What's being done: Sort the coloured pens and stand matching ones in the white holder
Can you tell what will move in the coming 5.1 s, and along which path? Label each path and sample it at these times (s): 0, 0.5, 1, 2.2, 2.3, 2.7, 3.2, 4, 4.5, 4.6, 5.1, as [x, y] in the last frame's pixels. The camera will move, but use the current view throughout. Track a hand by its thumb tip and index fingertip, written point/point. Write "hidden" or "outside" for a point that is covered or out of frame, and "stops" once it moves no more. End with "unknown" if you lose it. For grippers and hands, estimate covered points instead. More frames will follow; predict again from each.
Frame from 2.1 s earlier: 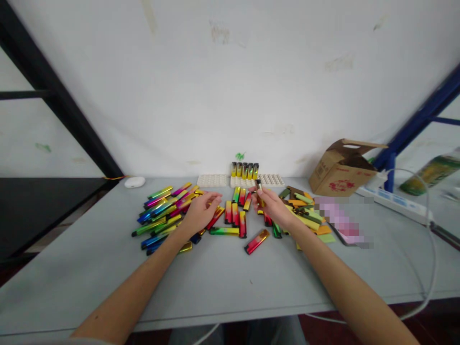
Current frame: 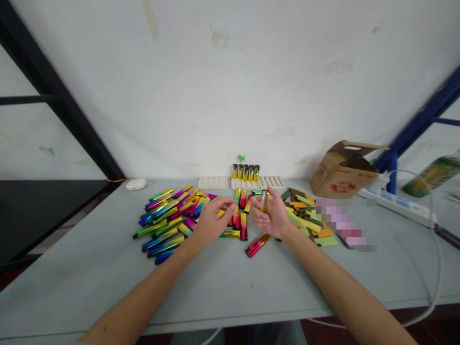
yellow and silver lighter: [264, 202] [248, 210] [245, 214] [244, 211] [245, 211] [244, 212] [246, 212] [248, 210] [258, 203] stops
left hand: [233, 206]/[236, 205] [241, 207]/[241, 207] [241, 205]/[240, 210] [241, 205]/[239, 206] [241, 205]/[239, 204] [241, 206]/[240, 208] [243, 208]/[241, 210] [238, 204]/[237, 201] [228, 208]/[230, 203] stops
right hand: [266, 186]/[261, 207] [248, 193]/[245, 212] [242, 197]/[242, 216] [243, 194]/[241, 215] [244, 192]/[241, 215] [250, 190]/[243, 219] [247, 192]/[244, 217] [249, 189]/[245, 213] [258, 191]/[260, 210] [258, 192]/[260, 210] [257, 196]/[260, 210]

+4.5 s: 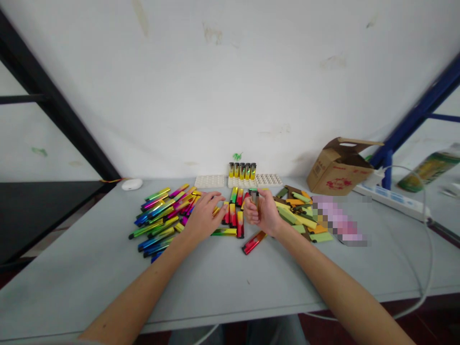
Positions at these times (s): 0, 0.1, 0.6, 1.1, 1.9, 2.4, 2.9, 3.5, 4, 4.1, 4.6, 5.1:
right hand: [254, 189]/[256, 208] [254, 190]/[256, 208] [253, 193]/[256, 207] [252, 194]/[254, 206] [255, 189]/[258, 208] [254, 192]/[256, 207] [253, 193]/[256, 207] [251, 194]/[253, 208] [252, 190]/[254, 206] [254, 189]/[255, 206] [260, 191]/[249, 195] [257, 187]/[243, 189]

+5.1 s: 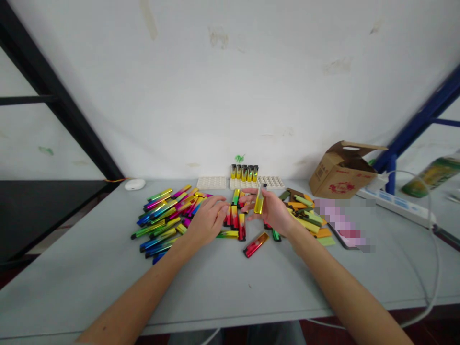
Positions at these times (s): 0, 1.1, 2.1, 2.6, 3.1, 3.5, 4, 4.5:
yellow and silver lighter: [259, 199] [242, 173] [242, 174] hidden hidden hidden hidden hidden
left hand: [225, 208]/[230, 207] [228, 210]/[231, 208] [230, 210]/[233, 198] [230, 211]/[232, 195] [229, 212]/[233, 210] [224, 209]/[228, 210] [225, 212]/[228, 213] [230, 213]/[233, 212]
right hand: [259, 190]/[246, 192] [241, 171]/[242, 162] [240, 172]/[238, 168] [246, 173]/[243, 165] [262, 197]/[258, 199] [261, 201]/[259, 202] [268, 194]/[264, 193] [259, 203]/[259, 195]

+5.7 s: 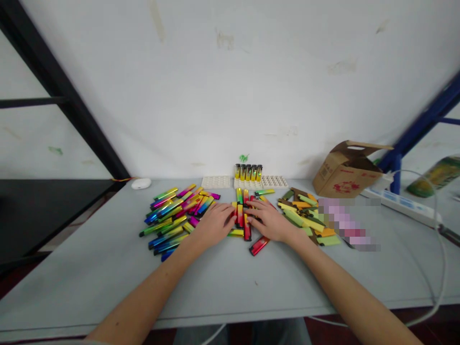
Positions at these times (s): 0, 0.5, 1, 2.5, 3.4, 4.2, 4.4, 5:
yellow and silver lighter: hidden hidden hidden hidden [240, 207] [270, 199] [268, 200] [265, 198]
left hand: [235, 217]/[238, 214] [213, 197]/[219, 194] [201, 188]/[205, 185] [217, 207]/[217, 211] [235, 212]/[231, 191] [226, 209]/[228, 208] stops
right hand: [249, 219]/[242, 213] [254, 213]/[249, 214] [252, 217]/[248, 214] [252, 217]/[249, 215] [249, 213]/[245, 207] [264, 197]/[261, 195] [265, 200]/[258, 198] [262, 193]/[259, 197]

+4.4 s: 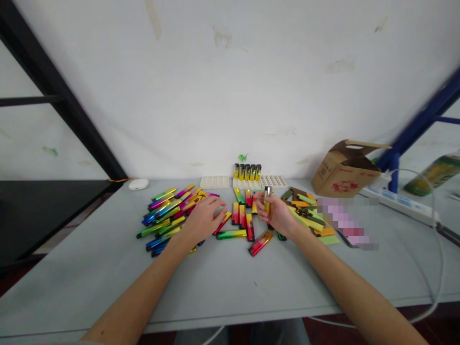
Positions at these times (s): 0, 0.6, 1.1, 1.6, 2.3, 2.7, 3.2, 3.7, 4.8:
yellow and silver lighter: [267, 199] [264, 198] [263, 201] [270, 199] [265, 204] [261, 207] [266, 203] [264, 202] [277, 203]
right hand: [264, 199]/[257, 198] [261, 193]/[258, 197] [258, 196]/[252, 195] [274, 187]/[261, 192] unknown

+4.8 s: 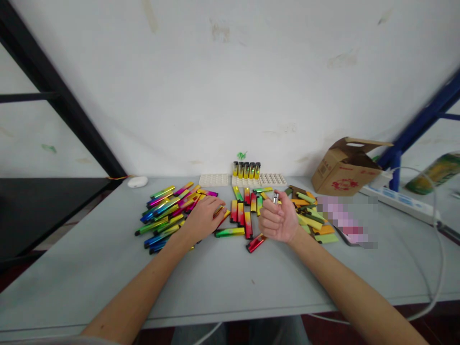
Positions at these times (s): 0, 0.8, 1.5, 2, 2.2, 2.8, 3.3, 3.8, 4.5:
yellow and silver lighter: [275, 201] [264, 201] [261, 204] [254, 198] [254, 197] [236, 198] [227, 171] [234, 170] [236, 170]
left hand: [225, 209]/[226, 208] [226, 210]/[226, 211] [225, 206]/[227, 209] [228, 209]/[230, 213] [233, 208]/[236, 207] [235, 197]/[234, 197] [227, 169]/[226, 168] [235, 168]/[234, 167] [231, 173]/[235, 163]
right hand: [274, 187]/[277, 213] [263, 193]/[265, 206] [261, 193]/[258, 205] [250, 199]/[248, 199] [250, 198]/[250, 201] [244, 207]/[245, 203] [254, 208]/[255, 195] stops

